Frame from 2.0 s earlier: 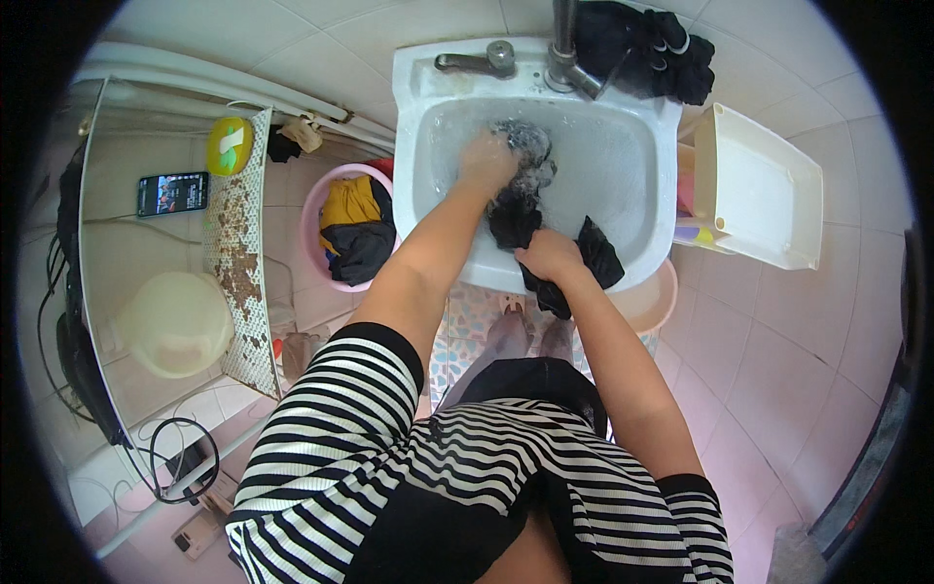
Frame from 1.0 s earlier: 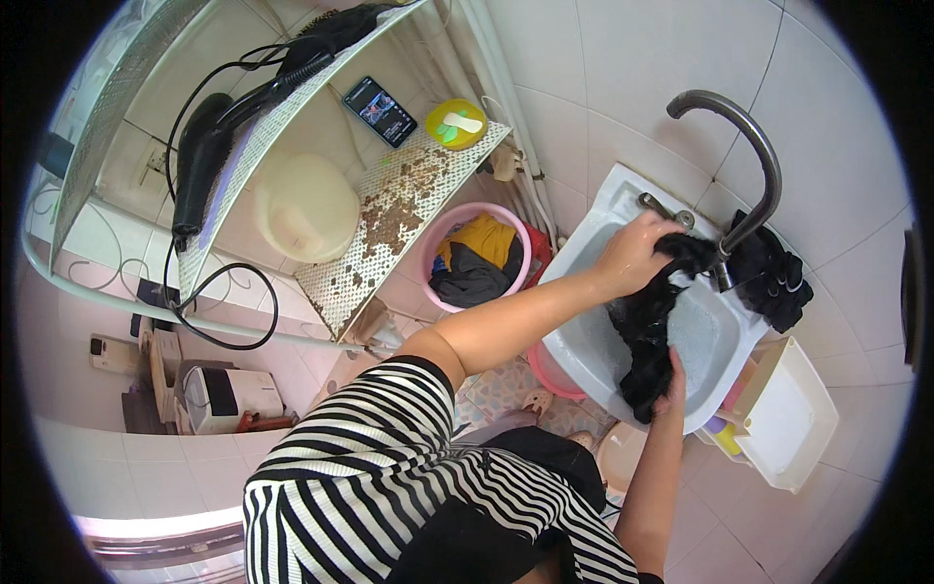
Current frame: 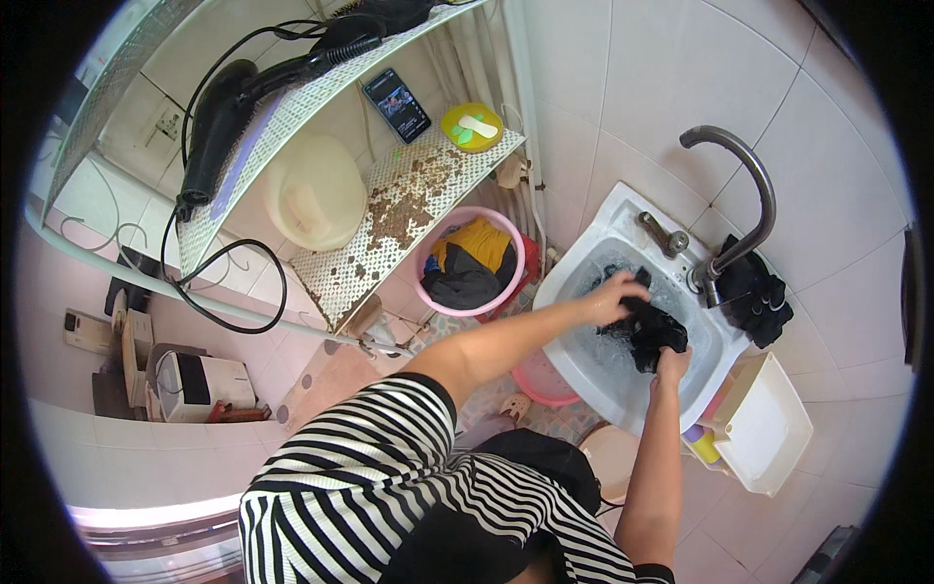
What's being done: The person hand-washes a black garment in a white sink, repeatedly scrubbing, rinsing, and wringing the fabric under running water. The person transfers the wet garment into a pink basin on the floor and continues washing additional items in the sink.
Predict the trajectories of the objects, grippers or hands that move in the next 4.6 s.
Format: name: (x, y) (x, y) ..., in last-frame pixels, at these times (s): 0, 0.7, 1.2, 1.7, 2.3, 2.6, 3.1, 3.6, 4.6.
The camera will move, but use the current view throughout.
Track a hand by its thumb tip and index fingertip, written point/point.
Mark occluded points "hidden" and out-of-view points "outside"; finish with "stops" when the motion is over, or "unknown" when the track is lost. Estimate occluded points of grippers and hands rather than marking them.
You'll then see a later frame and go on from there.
plain black garment: (645, 324) (748, 294) (656, 335) (739, 308) (676, 315) (677, 318) (696, 319) (676, 326) (669, 324)
left hand: (627, 317)/(645, 292) (605, 323)/(605, 272) (561, 344)/(563, 308) (553, 342)/(552, 308) (556, 347)/(555, 311) (667, 351)/(670, 240) (770, 239)/(761, 225) (699, 346)/(701, 307) (676, 243)/(703, 267)
right hand: (664, 344)/(676, 337) (827, 261)/(850, 230) (669, 351)/(683, 339) (858, 264)/(832, 241) (752, 278)/(729, 274) (756, 273)/(715, 268) (733, 361)/(696, 363) (701, 341)/(690, 324) (697, 364)/(681, 339)

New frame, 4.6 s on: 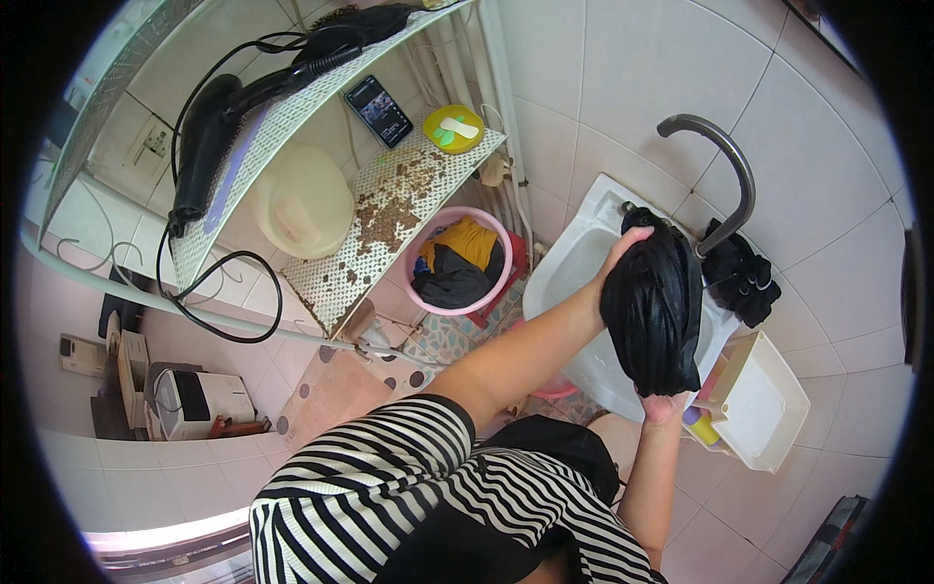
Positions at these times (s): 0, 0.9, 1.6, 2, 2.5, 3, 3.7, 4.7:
plain black garment: (652, 307) (666, 313) (655, 303) (658, 328) (660, 365) (656, 365) (638, 380) (704, 322)
left hand: (652, 227)/(681, 249) (660, 291)/(657, 271) (684, 289)/(680, 280) (683, 299)/(681, 272) (681, 330)/(691, 301) (640, 273)/(684, 291) (686, 338)/(686, 328) (678, 282)/(662, 286)
right hand: (684, 344)/(666, 321) (708, 324)/(694, 306) (670, 319)/(665, 312) (688, 299)/(706, 298) (660, 335)/(648, 321) (671, 342)/(636, 318) (647, 341)/(635, 331) (716, 326)/(714, 301)

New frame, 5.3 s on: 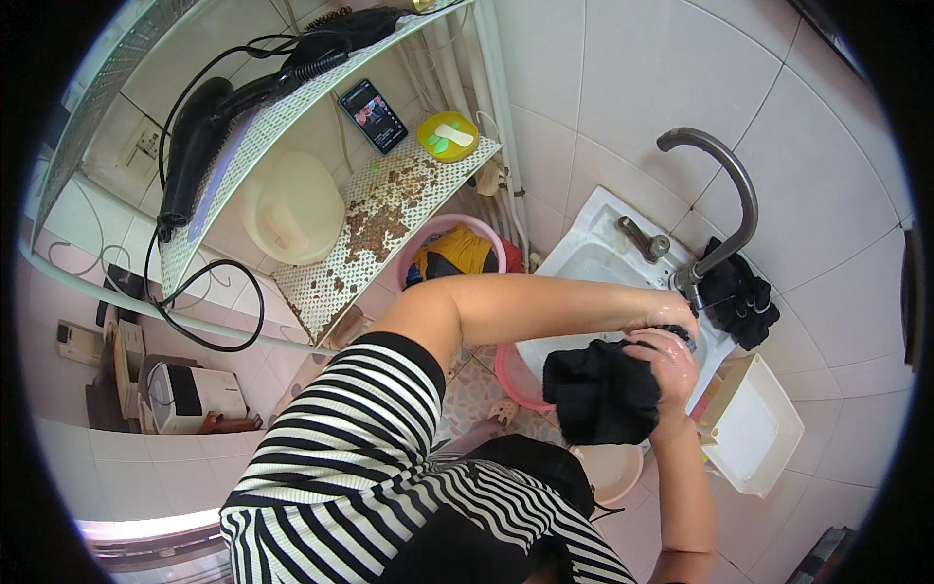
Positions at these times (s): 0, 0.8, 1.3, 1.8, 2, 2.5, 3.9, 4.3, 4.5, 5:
plain black garment: (610, 387) (604, 374) (590, 361) (442, 274) (434, 260) stops
black garment with gray trim: (738, 296) (738, 296) (738, 296) (738, 296) (738, 296) (738, 296) (770, 332) (713, 350) (669, 353) (630, 338)
left hand: (693, 340)/(686, 341) (647, 320)/(651, 304) (568, 394)/(587, 335) (450, 284)/(443, 270) (429, 264)/(412, 255) (530, 313)/(517, 279) (546, 342)/(548, 298) (652, 381)/(661, 299) (642, 341)/(667, 298) (597, 323)/(618, 293)
right hand: (635, 365)/(634, 349) (638, 365)/(642, 351) (624, 355)/(619, 341) (629, 415)/(647, 397) (627, 418)/(646, 405) (641, 406)/(671, 388) (777, 357)/(805, 350) (725, 383)/(761, 376) (685, 367)/(707, 366) (644, 378)/(673, 358)

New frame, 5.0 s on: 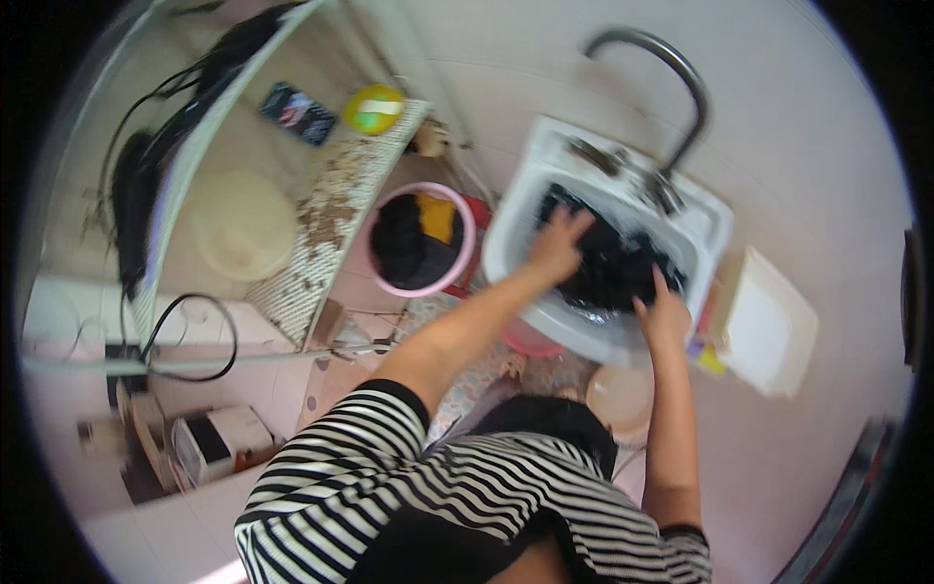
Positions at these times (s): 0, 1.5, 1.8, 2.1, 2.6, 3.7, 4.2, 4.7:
black garment with gray trim: (610, 260) (599, 253) (603, 252) (604, 266) (599, 263) (592, 260) (615, 258) (646, 220)
left hand: (572, 252)/(586, 217) (555, 217)/(559, 210) (566, 200)/(577, 188) (553, 265)/(566, 245) (581, 307)/(595, 274) (603, 308)/(616, 269) (636, 324)/(637, 261) (653, 170)/(676, 172)
right hand: (636, 297)/(661, 270) (596, 278)/(610, 261) (603, 281)/(615, 262) (592, 317)/(614, 278) (644, 305)/(676, 276) (633, 306)/(637, 284) (670, 254)/(663, 229) (610, 302)/(629, 266)

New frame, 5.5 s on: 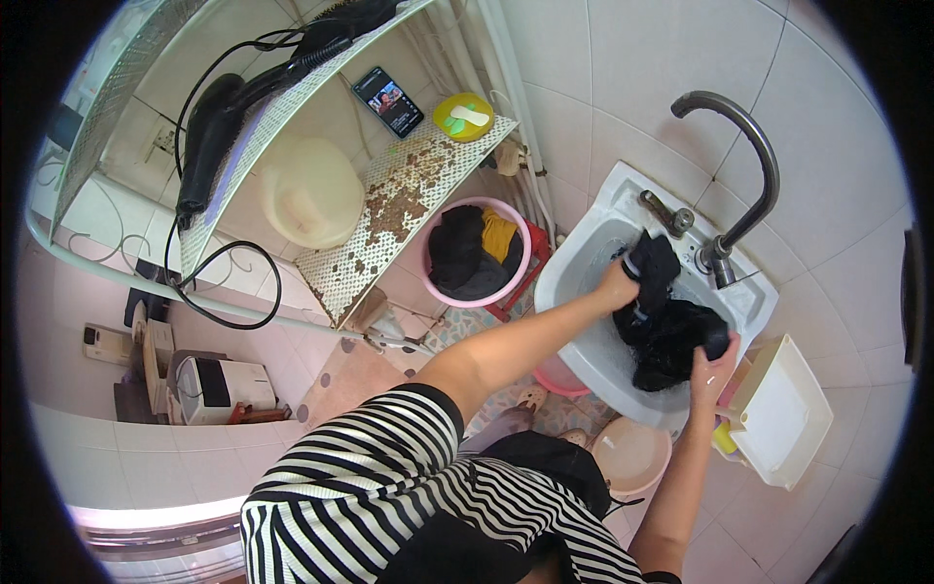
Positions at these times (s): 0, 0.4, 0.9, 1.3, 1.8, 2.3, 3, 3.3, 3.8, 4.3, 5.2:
black garment with gray trim: (664, 321) (646, 303) (645, 306) (650, 304) (728, 296) (709, 303) (652, 320) (649, 319) (654, 322) (732, 310) (651, 320)
left hand: (655, 284)/(648, 250) (642, 353)/(673, 306) (635, 333)/(661, 301) (641, 340)/(672, 291) (748, 288)/(763, 245) (758, 245)/(781, 206) (625, 311)/(644, 292) (628, 304)/(636, 286) (638, 328)/(652, 290) (761, 293)/(769, 255) (625, 400)/(669, 338)
right hand: (704, 352)/(721, 333) (659, 357)/(675, 338) (649, 344)/(675, 328) (668, 347)/(681, 324) (776, 285)/(800, 248) (787, 265)/(801, 237) (661, 342)/(667, 320) (668, 327)/(681, 320) (671, 341)/(681, 320) (805, 297)/(835, 265) (662, 344)/(652, 337)

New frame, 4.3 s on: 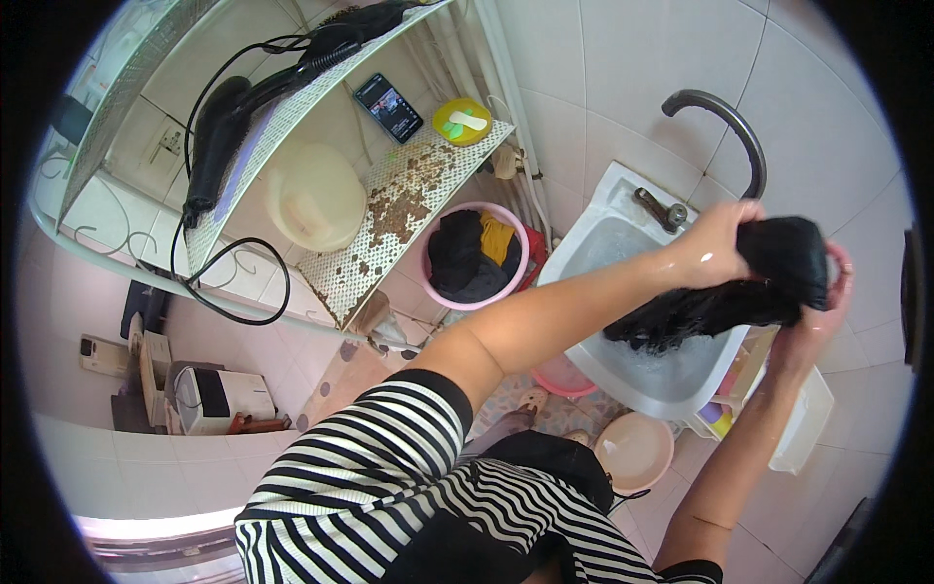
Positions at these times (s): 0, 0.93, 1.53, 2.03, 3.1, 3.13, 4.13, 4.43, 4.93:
black garment with gray trim: (730, 292) (652, 313) (714, 292) (719, 297) (647, 337) stops
left hand: (756, 275)/(761, 238) (630, 391)/(670, 328) (767, 248)/(756, 214) (836, 68)/(821, 56) (637, 294)/(637, 276) (638, 289)/(637, 271) (636, 274)/(633, 256) (620, 312)/(627, 301) (636, 279)/(630, 266)
right hand: (798, 273)/(825, 243) (663, 336)/(653, 329) (639, 388)/(711, 358) (678, 296)/(705, 271) (605, 355)/(629, 366) (604, 355)/(630, 367) (611, 343)/(622, 352) stops

